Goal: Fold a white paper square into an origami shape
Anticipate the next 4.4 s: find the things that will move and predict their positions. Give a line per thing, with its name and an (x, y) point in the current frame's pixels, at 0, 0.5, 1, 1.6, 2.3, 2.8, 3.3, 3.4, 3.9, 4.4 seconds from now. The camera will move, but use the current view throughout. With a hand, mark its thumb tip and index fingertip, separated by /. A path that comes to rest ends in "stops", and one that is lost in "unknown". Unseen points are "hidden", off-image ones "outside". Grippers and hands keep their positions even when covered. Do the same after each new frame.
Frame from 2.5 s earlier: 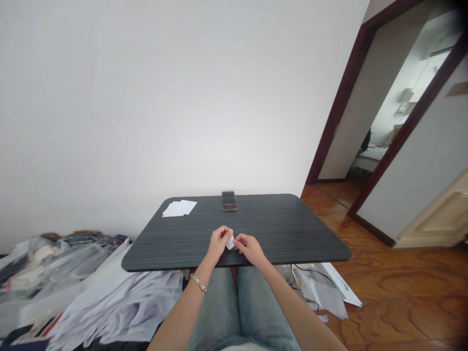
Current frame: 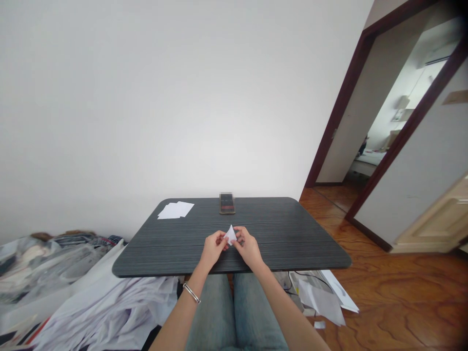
right hand: (233, 242)/(234, 230) (234, 241)/(234, 232) (240, 238)/(236, 231) (236, 237)/(237, 231) (238, 236)/(237, 237) (238, 236)/(237, 237) (238, 236)/(239, 236) (238, 237)/(239, 237) (234, 240)/(234, 240) (236, 238)/(237, 240)

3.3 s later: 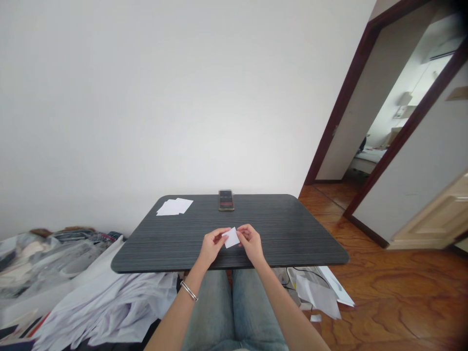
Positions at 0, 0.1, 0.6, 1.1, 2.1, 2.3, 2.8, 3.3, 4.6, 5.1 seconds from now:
left hand: (228, 236)/(231, 230) (228, 236)/(231, 230) (227, 235)/(230, 230) (228, 236)/(232, 228) (230, 239)/(232, 242) (227, 236)/(230, 238) (229, 241)/(236, 241) (232, 241)/(234, 242) (233, 243)/(232, 235) (242, 250)/(233, 221)
right hand: (237, 233)/(238, 232) (237, 234)/(238, 233) (232, 237)/(233, 237) (235, 235)/(235, 237) (241, 232)/(238, 237) (235, 239)/(234, 235) (240, 239)/(233, 241) (239, 239)/(235, 235) (241, 233)/(240, 231) (241, 236)/(238, 236)

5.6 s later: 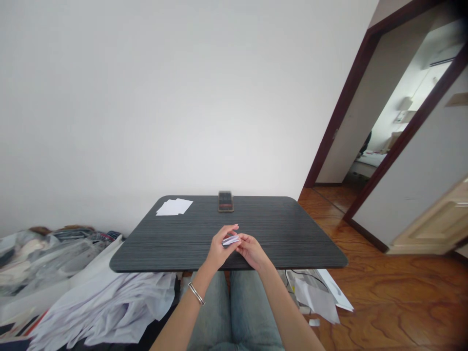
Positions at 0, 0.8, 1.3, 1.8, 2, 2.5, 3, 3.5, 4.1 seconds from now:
left hand: (238, 242)/(238, 227) (226, 241)/(223, 227) (225, 239)/(227, 240) (227, 241)/(230, 244) (229, 243)/(232, 246) (232, 247)/(235, 248) (231, 236)/(231, 233) (233, 234)/(229, 237) (229, 236)/(229, 239)

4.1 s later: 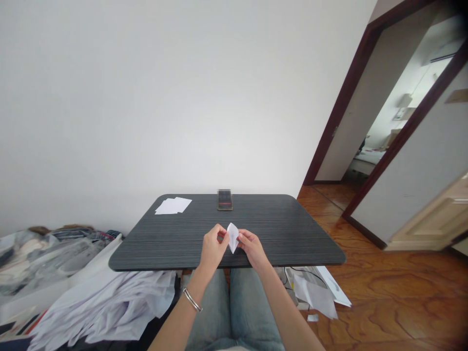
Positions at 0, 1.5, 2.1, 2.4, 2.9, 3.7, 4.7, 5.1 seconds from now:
right hand: (239, 235)/(235, 233) (233, 244)/(229, 239) (232, 242)/(230, 242) (231, 240)/(229, 239) (232, 239)/(230, 236) (233, 238)/(232, 233) (235, 238)/(234, 231) (236, 237)/(232, 235)

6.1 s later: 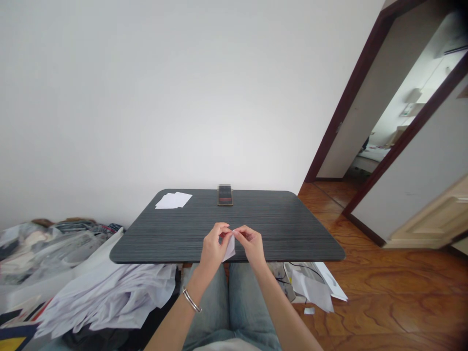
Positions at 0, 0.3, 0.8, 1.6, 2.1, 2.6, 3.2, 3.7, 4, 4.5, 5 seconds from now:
right hand: (235, 232)/(233, 234) (235, 233)/(234, 234) (234, 233)/(234, 234) (229, 236)/(229, 236) (229, 236)/(230, 238) (226, 240)/(227, 240) (227, 239)/(227, 237) (228, 240)/(227, 237) (228, 239)/(228, 236) (228, 241)/(227, 238) (232, 238)/(230, 234)

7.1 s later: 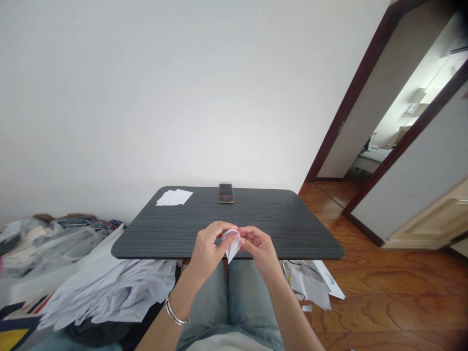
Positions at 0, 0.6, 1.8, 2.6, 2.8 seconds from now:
folded white origami paper: (232, 244) (240, 238) (234, 238) stops

